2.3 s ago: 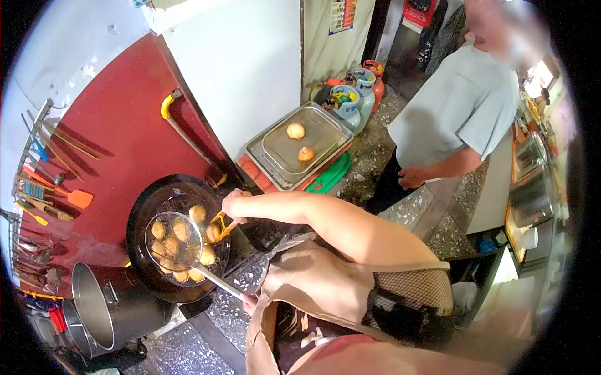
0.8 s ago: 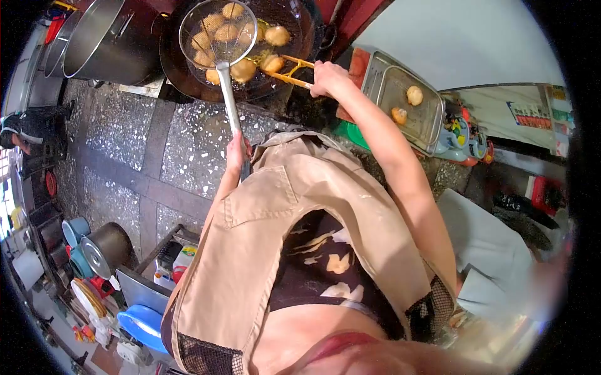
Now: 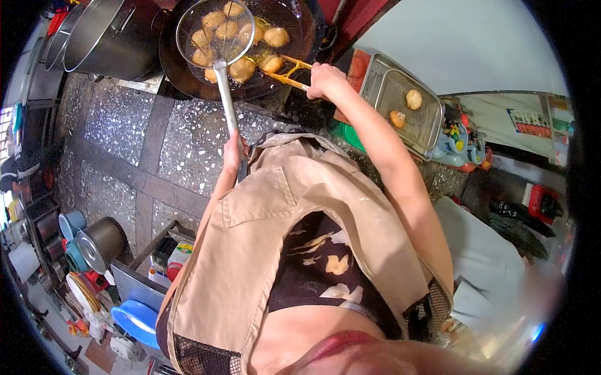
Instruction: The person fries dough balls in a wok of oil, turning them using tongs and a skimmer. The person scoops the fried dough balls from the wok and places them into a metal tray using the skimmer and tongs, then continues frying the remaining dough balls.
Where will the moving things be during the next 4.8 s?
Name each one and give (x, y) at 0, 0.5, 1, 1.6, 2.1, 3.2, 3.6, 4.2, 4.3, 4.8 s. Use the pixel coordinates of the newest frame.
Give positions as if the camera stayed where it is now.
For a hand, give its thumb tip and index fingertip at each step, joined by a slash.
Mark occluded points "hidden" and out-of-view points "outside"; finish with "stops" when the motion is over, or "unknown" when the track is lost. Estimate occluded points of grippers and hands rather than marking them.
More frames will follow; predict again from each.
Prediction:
golden dough ball: (271, 64) (272, 63) (270, 63) (270, 63) (270, 63) (287, 66) stops
left hand: (232, 129)/(245, 143) (232, 129)/(245, 143) (230, 129)/(244, 142) (230, 129)/(243, 142) (229, 128)/(242, 142) (234, 123)/(239, 126) (244, 116)/(248, 120) stops
right hand: (314, 94)/(319, 77) (314, 94)/(320, 76) (313, 93)/(319, 75) (313, 93)/(319, 78) (311, 93)/(318, 78) (306, 99)/(314, 87) (301, 102)/(309, 84) stops

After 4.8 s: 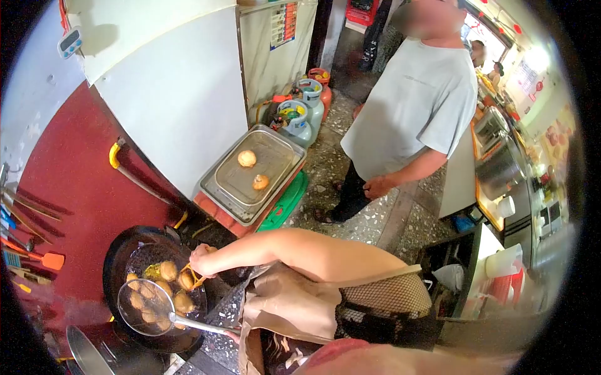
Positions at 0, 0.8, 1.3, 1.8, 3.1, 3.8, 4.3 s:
orange tongs: (194, 274) (193, 275) (193, 276) (194, 277) (194, 275) (196, 282) (196, 287)
golden dough ball: (186, 279) (184, 282) (185, 281) (186, 281) (186, 281) (183, 289) (184, 292)
left hand: (220, 315)/(227, 313) (221, 323)/(229, 320) (220, 326)/(229, 323) (219, 324)/(228, 321) (214, 323)/(226, 322) (204, 352)/(216, 350) (206, 356)/(220, 356)
right hand: (217, 276)/(206, 264) (215, 276)/(204, 262) (218, 276)/(207, 263) (217, 278)/(207, 264) (218, 279)/(207, 267) (221, 285)/(213, 270) (220, 292)/(213, 277)

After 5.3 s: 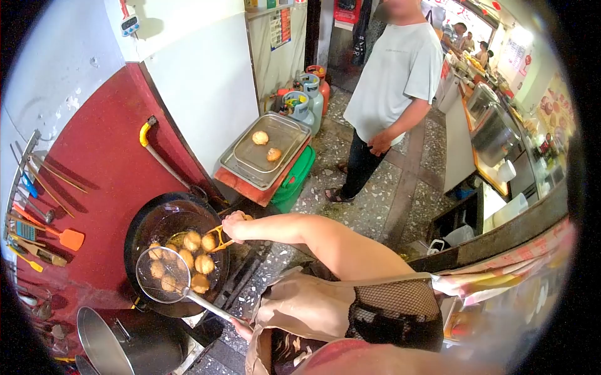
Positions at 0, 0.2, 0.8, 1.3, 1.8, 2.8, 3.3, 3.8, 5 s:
left hand: (226, 318)/(240, 318) (228, 319)/(241, 318) (227, 317)/(241, 317) (227, 311)/(235, 310) (229, 293)/(237, 294) (228, 291)/(235, 293) (226, 304)/(234, 305) (231, 314)/(244, 314) (225, 319)/(238, 316)

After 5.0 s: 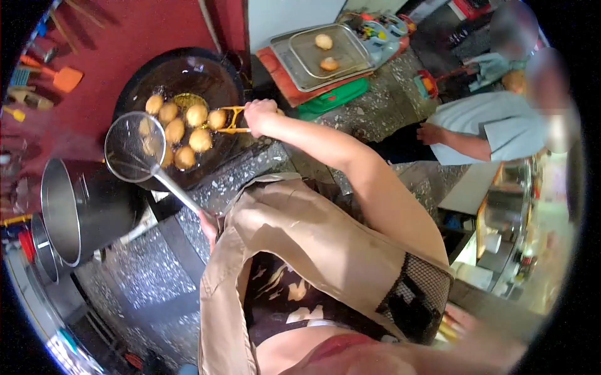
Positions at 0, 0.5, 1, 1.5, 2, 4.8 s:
right hand: (257, 130)/(257, 110) (256, 137)/(256, 117) (257, 140)/(257, 120) (259, 137)/(258, 119) (258, 133)/(256, 107) (258, 136)/(257, 122)

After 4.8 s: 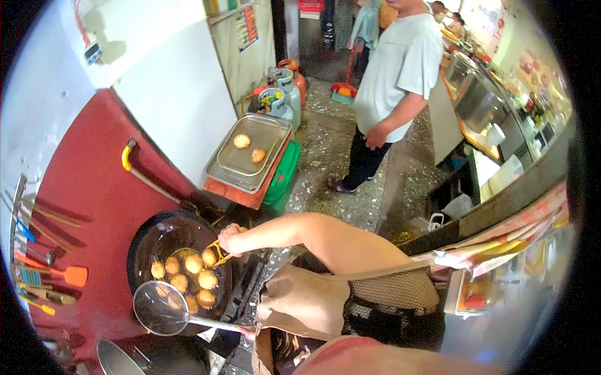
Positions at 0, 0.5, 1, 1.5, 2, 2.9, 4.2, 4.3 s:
orange tongs: (220, 251) (219, 252) (218, 252) (215, 252) (216, 256) (213, 250) (184, 251) (181, 251)
golden dough ball: (193, 263) (193, 263) (193, 263) (193, 263) (193, 263) (193, 263) (181, 259) (181, 258)
right hand: (239, 250)/(233, 241) (241, 253)/(235, 242) (239, 253)/(231, 240) (233, 246)/(230, 236) (239, 249)/(224, 234) (234, 242)/(219, 225) (204, 248)/(188, 232) (199, 246)/(184, 234)

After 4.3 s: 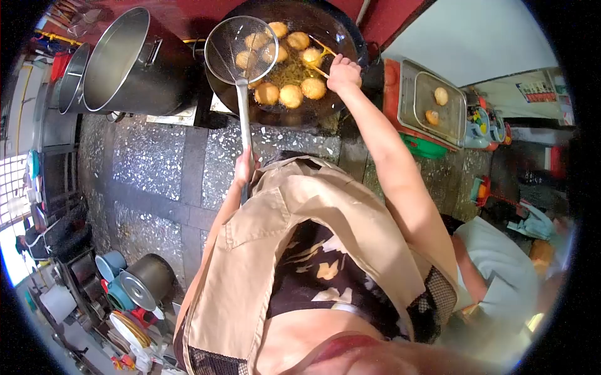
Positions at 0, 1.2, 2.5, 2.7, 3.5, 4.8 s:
wire mesh skimmer: (241, 81) (224, 82) (224, 81) (223, 81) (216, 88) (217, 82)
orange tongs: (320, 56) (306, 70) (315, 48) (307, 46) (270, 53) (282, 102)
golden dough ball: (312, 57) (314, 39) stops
golden dough ball: (298, 40) (286, 50) (293, 62) stops
left hand: (246, 144)/(256, 158) (238, 143)/(248, 156) (238, 144)/(249, 157) (239, 143)/(249, 157) (236, 150)/(246, 162) (234, 142)/(245, 153)
right hand: (335, 76)/(343, 55) (313, 84)/(324, 86) (315, 63)/(326, 61) (314, 70)/(328, 63) (277, 76)/(290, 67) (296, 124)/(310, 110)

